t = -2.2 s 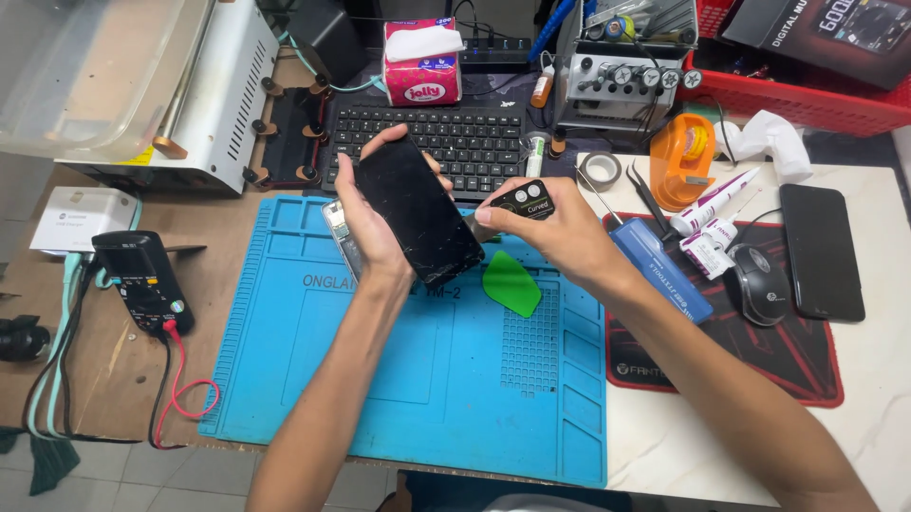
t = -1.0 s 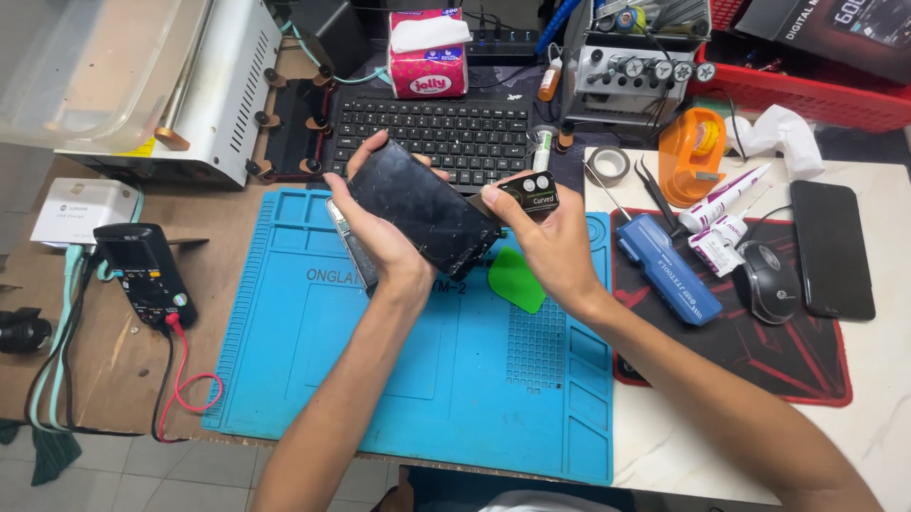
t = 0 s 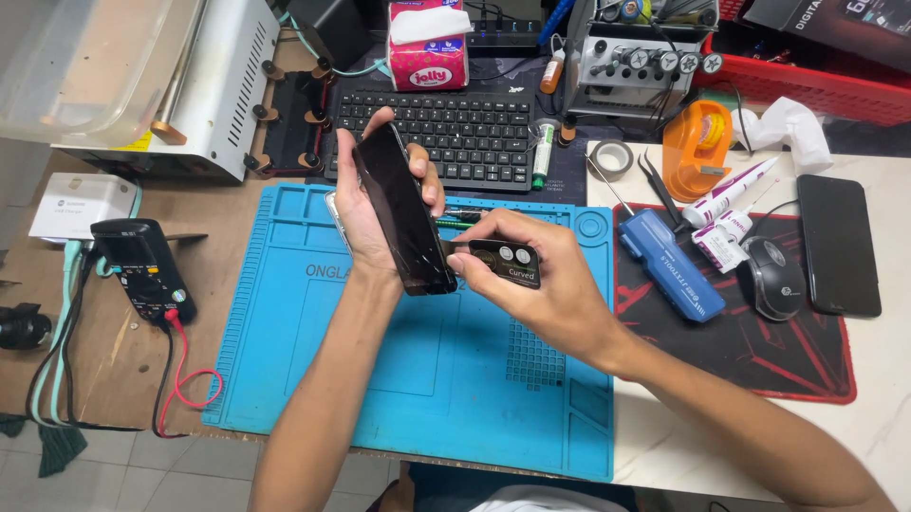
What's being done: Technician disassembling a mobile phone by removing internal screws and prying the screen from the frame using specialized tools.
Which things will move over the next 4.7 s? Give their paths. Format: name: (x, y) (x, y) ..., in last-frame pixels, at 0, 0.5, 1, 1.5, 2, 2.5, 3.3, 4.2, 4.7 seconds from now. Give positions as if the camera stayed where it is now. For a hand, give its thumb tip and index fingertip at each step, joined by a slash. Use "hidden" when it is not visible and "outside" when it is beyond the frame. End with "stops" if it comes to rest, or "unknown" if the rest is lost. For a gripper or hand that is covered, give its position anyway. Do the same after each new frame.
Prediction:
black phone with cracked screen: (404, 209) (409, 209) (402, 201) (403, 204) (404, 205) (405, 206) (409, 209) (417, 211) (438, 238)
thin metal pry card with black 'Curved' label: (501, 262) (508, 255) (515, 231) (513, 236) (513, 239) (512, 238) (509, 249) (518, 234) (514, 200)
left hand: (336, 137)/(388, 112) (334, 139)/(397, 116) (308, 137)/(391, 110) (312, 139)/(386, 112) (311, 138)/(386, 112) (319, 140)/(389, 114) (333, 142)/(396, 117) (330, 141)/(408, 120) (397, 147)/(451, 147)
right hand: (458, 264)/(455, 251) (468, 251)/(463, 245) (473, 232)/(468, 214) (472, 234)/(463, 220) (471, 237)/(465, 225) (471, 235)/(462, 225) (471, 240)/(458, 231) (473, 232)/(472, 223) (484, 216)/(466, 223)

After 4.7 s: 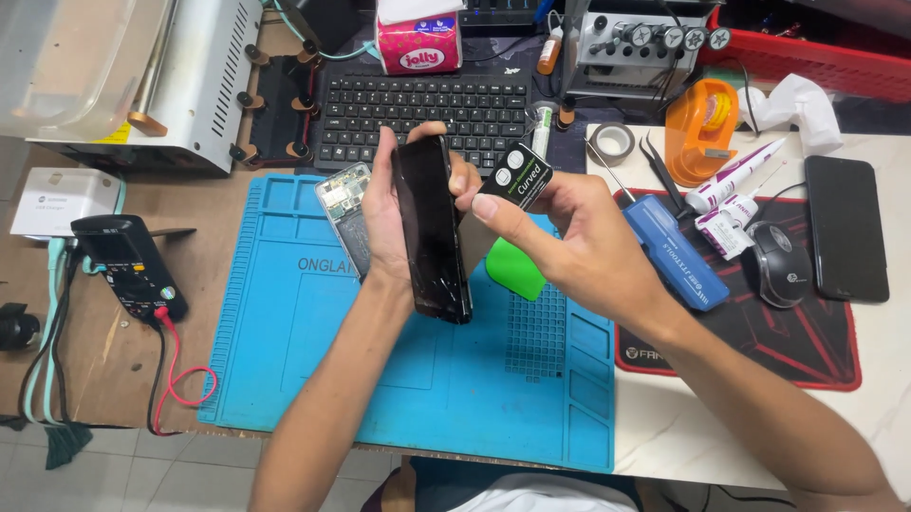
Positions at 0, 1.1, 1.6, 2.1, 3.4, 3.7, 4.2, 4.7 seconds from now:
black phone with cracked screen: (431, 228) (461, 241) (431, 206) (431, 196) (444, 207) (451, 209) (466, 217) (471, 220)
thin metal pry card with black 'Curved' label: (510, 186) (503, 190) (520, 190) (518, 180) (521, 172) (524, 170) (527, 158) (535, 156)
left hand: (386, 131)/(443, 130) (432, 145)/(486, 146) (367, 127)/(433, 116) (356, 126)/(429, 106) (354, 155)/(418, 121) (368, 145)/(438, 119) (393, 146)/(463, 128) (390, 150)/(459, 133)
right hand: (477, 204)/(460, 211) (452, 248)/(503, 216) (484, 208)/(487, 185) (471, 185)/(486, 196) (479, 170)/(485, 179) (479, 174)/(486, 179) (482, 166)/(489, 169) (493, 157)/(497, 162)

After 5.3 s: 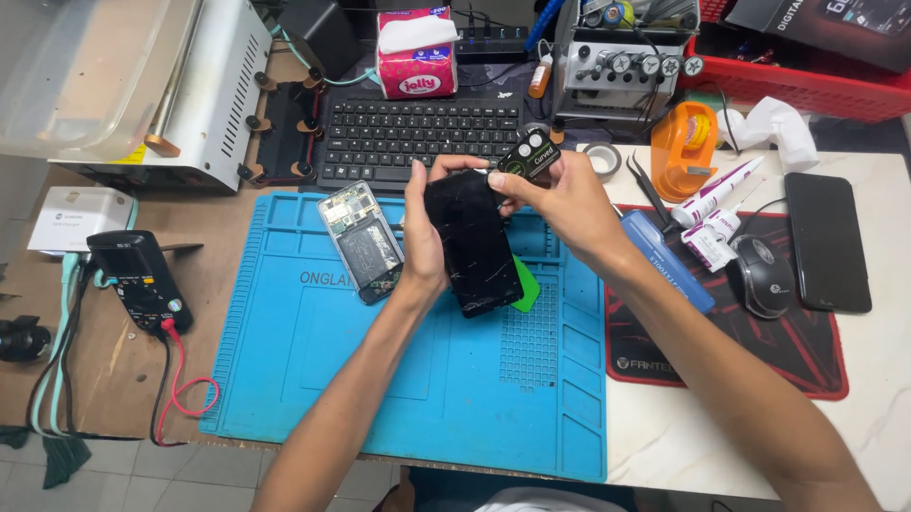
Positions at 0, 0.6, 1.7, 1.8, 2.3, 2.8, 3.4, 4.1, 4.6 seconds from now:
black phone with cracked screen: (473, 242) (445, 223) (460, 236) (460, 238) (462, 242) (418, 208) stops
thin metal pry card with black 'Curved' label: (524, 158) (464, 131) (510, 148) (510, 150) (505, 151) (422, 133) (425, 138) (437, 141) (435, 145)
left hand: (414, 163)/(488, 167) (360, 162)/(427, 148) (398, 163)/(472, 162) (395, 166)/(467, 165) (404, 165)/(477, 170) (329, 175)/(403, 151) (332, 176)/(401, 152) (333, 169)/(410, 144) (335, 166)/(412, 150)
right hand: (491, 181)/(493, 179) (474, 201)/(478, 182) (486, 175)/(493, 161) (489, 178)/(496, 167) (492, 176)/(495, 167) (440, 257)/(459, 191) (438, 280)/(459, 210) stops

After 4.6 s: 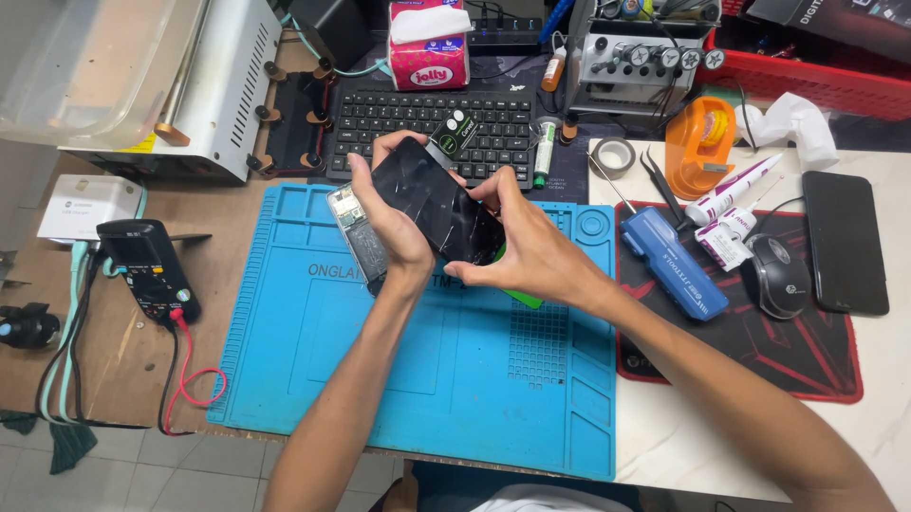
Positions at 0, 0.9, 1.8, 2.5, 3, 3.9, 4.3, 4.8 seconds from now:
black phone with cracked screen: (437, 206) (434, 207) (464, 166) (497, 191) (496, 165) (480, 170) (483, 171) (472, 162)
thin metal pry card with black 'Curved' label: (451, 137) (442, 136) (474, 91) hidden hidden hidden hidden hidden
left hand: (350, 156)/(428, 142) (350, 175)/(413, 145) (383, 161)/(451, 96) (496, 231)/(521, 162) (518, 240)/(491, 125) (504, 216)/(479, 133) (508, 214)/(478, 131) (490, 211)/(479, 130)
right hand: (451, 274)/(473, 198) (445, 260)/(470, 198) (491, 231)/(494, 149) (513, 249)/(501, 199) (519, 236)/(516, 163) (495, 231)/(508, 168) (497, 229)/(510, 165) (504, 230)/(516, 158)

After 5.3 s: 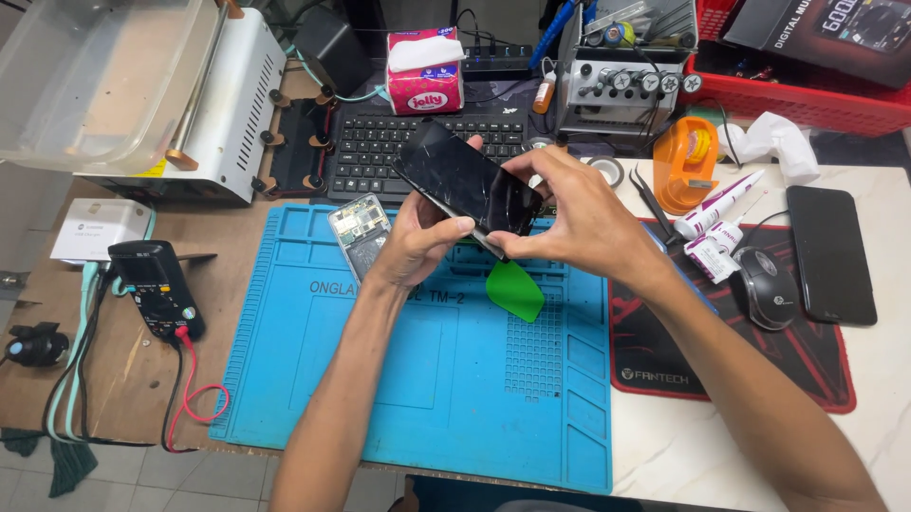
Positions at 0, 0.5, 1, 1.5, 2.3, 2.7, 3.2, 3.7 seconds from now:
left hand: (477, 229)/(472, 156) (475, 238)/(472, 157) (493, 225)/(464, 134) (491, 227)/(462, 134) (452, 228)/(450, 170) (449, 231)/(450, 167) (446, 242)/(453, 170) (465, 210)/(446, 137)
right hand: (502, 239)/(504, 170) (500, 242)/(501, 167) (488, 241)/(498, 175) (482, 243)/(500, 183) (492, 236)/(505, 156) (505, 229)/(508, 145) (523, 223)/(514, 142) (481, 241)/(493, 181)

